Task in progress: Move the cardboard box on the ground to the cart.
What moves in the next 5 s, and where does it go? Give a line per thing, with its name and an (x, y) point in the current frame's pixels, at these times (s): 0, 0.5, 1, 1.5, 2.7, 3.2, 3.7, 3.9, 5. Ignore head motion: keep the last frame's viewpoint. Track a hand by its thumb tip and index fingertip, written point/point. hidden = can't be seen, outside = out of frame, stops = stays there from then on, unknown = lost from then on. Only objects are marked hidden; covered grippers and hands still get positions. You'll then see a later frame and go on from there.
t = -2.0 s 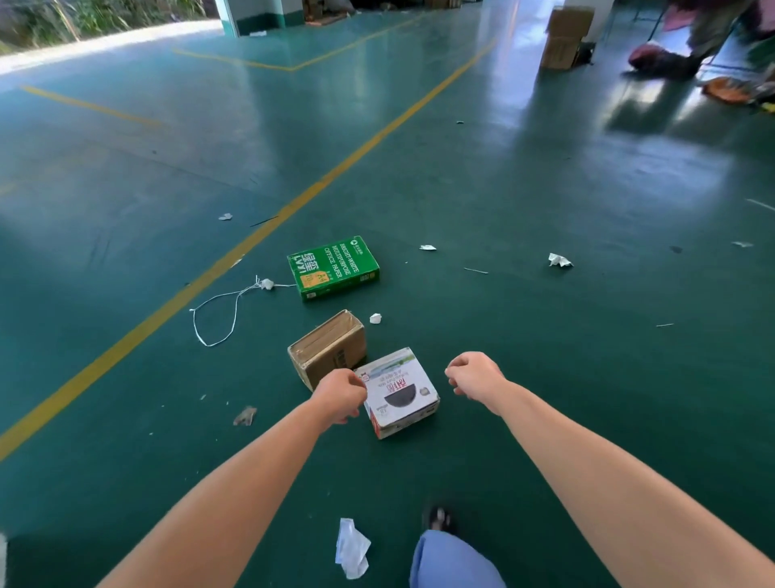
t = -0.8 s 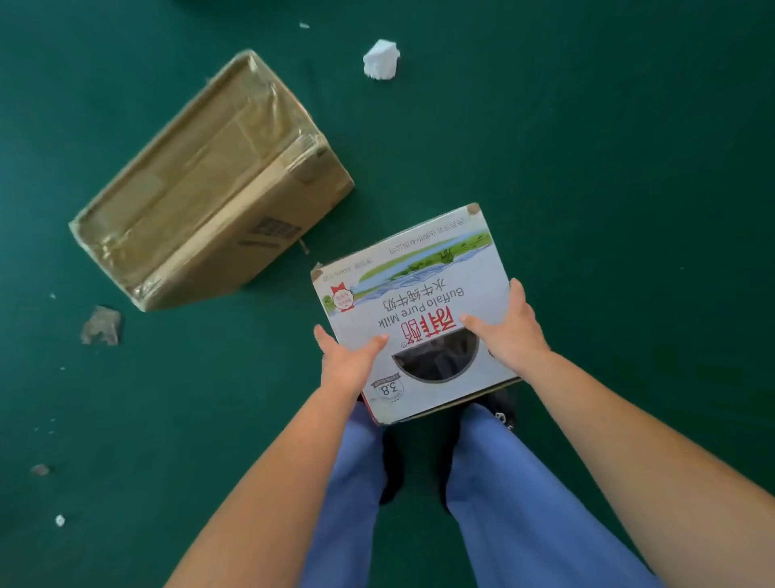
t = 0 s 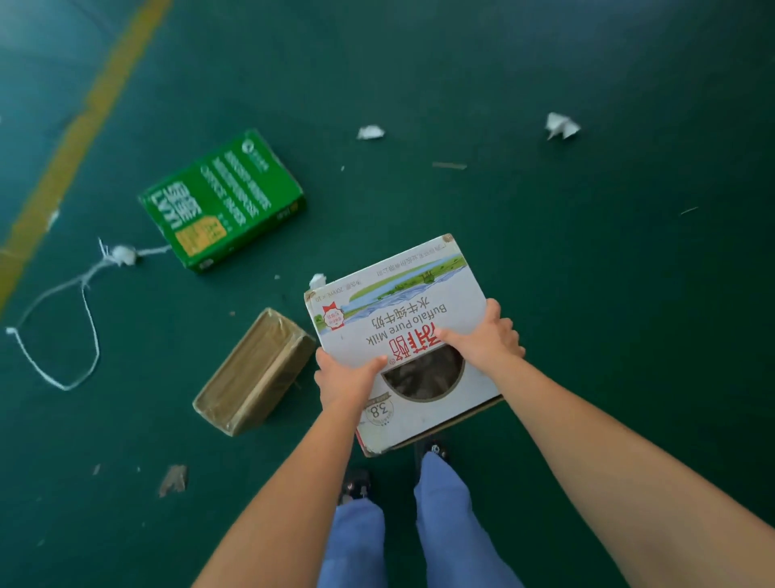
white buffalo milk box: (409, 343) (530, 308) outside outside outside outside hidden outside outside
left hand: (385, 356)/(332, 349) (531, 325)/(416, 230) outside unknown
right hand: (437, 326)/(489, 304) (636, 337)/outside outside unknown

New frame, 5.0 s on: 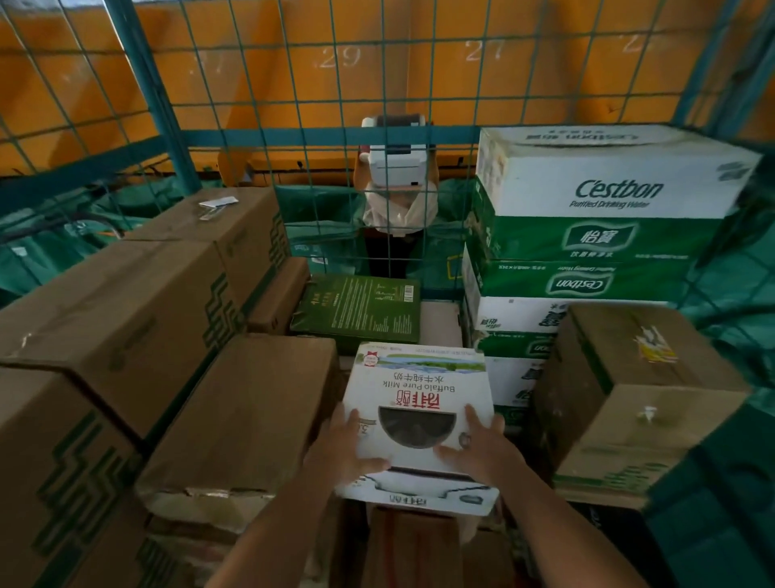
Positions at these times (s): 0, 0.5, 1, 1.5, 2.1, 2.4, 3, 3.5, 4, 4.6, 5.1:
white buffalo milk box: (419, 424) (416, 427) (412, 417) (415, 415) (416, 423) (404, 448) stops
left hand: (390, 456)/(350, 403) (391, 488)/(352, 411) (383, 471)/(351, 401) (369, 468)/(360, 397) (333, 439)/(341, 417) (246, 564)/(242, 560) unknown
right hand: (432, 445)/(470, 403) (430, 449)/(467, 409) (424, 454)/(460, 393) (429, 452)/(463, 403) (429, 418)/(438, 415) (374, 488)/(379, 475) outside unknown

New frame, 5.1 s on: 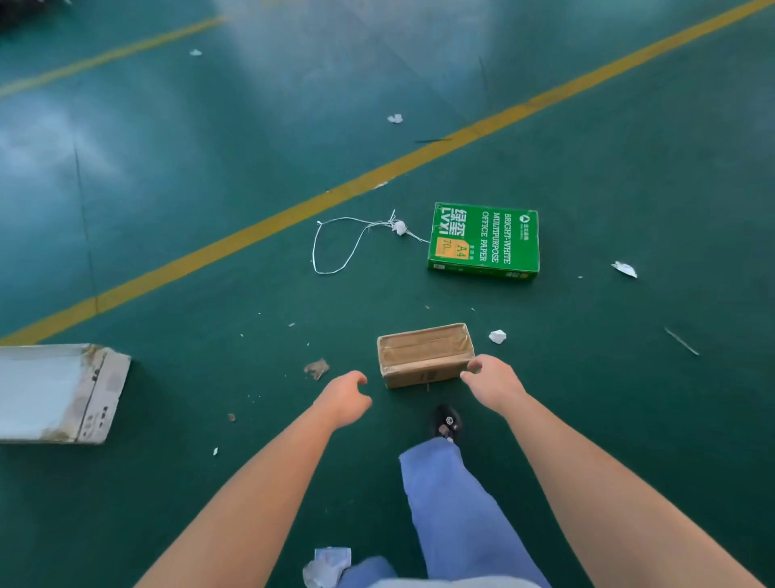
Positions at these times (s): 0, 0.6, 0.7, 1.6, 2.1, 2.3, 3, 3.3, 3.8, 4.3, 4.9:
brown taped cardboard box with Chinese lettering: (425, 355) (425, 356) (425, 364) (442, 273) (528, 298) (574, 356) outside hidden hidden hidden hidden
left hand: (367, 396)/(365, 376) (397, 343)/(373, 331) (397, 350)/(372, 339) (415, 245)/(381, 227) (509, 203)/(484, 201) (564, 266)/(559, 242) outside unknown
right hand: (465, 370)/(470, 366) (453, 331)/(477, 325) (452, 338)/(479, 334) (472, 253)/(519, 235) (624, 260)/(670, 294) (682, 356)/(764, 411) unknown

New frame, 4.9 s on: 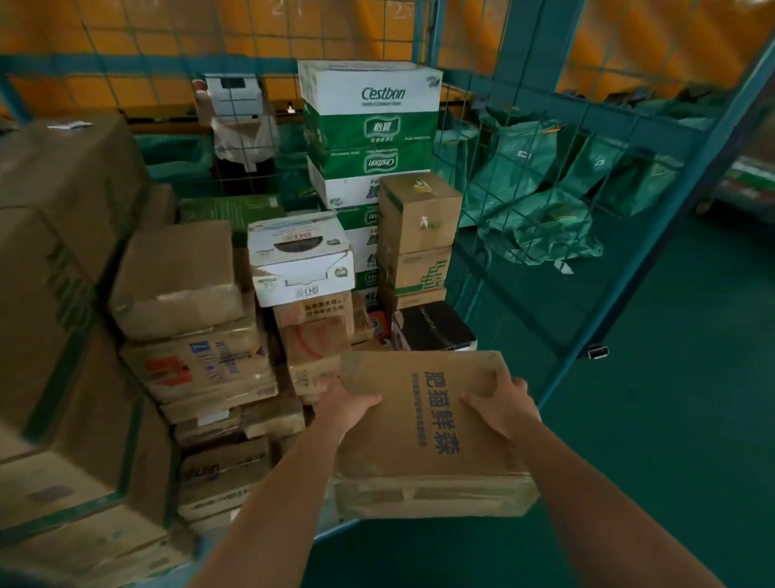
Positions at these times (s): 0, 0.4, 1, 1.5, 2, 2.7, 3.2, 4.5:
brown taped cardboard box with Chinese lettering: (431, 430) (444, 343) (412, 304) (400, 301) (401, 307) (399, 303) (416, 285) hidden
left hand: (383, 391)/(350, 378) (410, 324)/(386, 322) (386, 302)/(372, 298) (383, 312)/(357, 303) (380, 316)/(359, 311) (376, 312)/(364, 306) unknown
right hand: (461, 391)/(496, 369) (464, 318)/(483, 306) (426, 295)/(441, 280) (409, 300)/(428, 279) (416, 292)/(427, 281) (415, 294)/(421, 281) (399, 279)/(397, 285) outside

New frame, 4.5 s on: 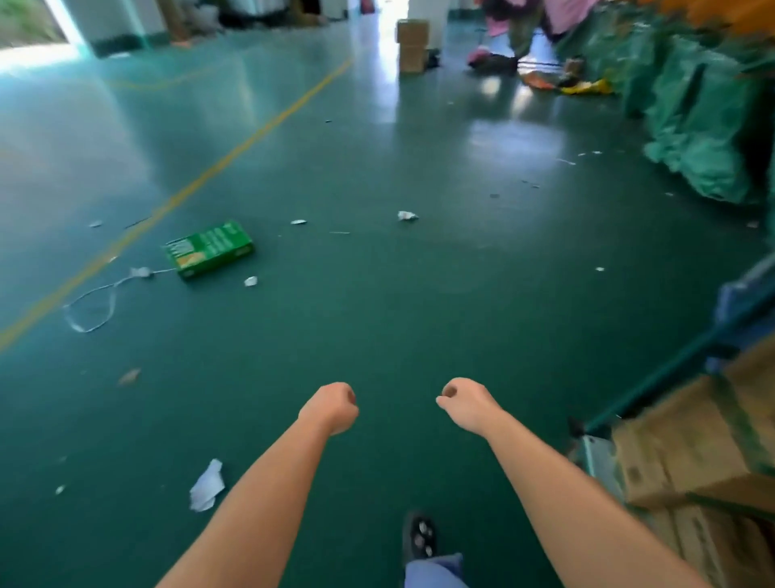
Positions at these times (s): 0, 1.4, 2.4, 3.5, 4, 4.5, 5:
green A4 office paper box: (209, 249) (209, 249) (209, 249) (206, 253) (198, 239) (188, 223) (188, 224)
left hand: (341, 405)/(347, 403) (125, 210)/(125, 212) (130, 172)/(130, 178) (186, 262)/(176, 269) (179, 248)/(166, 252) (164, 229)/(152, 224) (162, 229)/(160, 219)
right hand: (435, 391)/(439, 391) (182, 189)/(190, 193) (181, 164)/(190, 169) (228, 248)/(241, 245) (217, 233)/(231, 230) (214, 218)/(219, 208) (213, 217)/(217, 209)

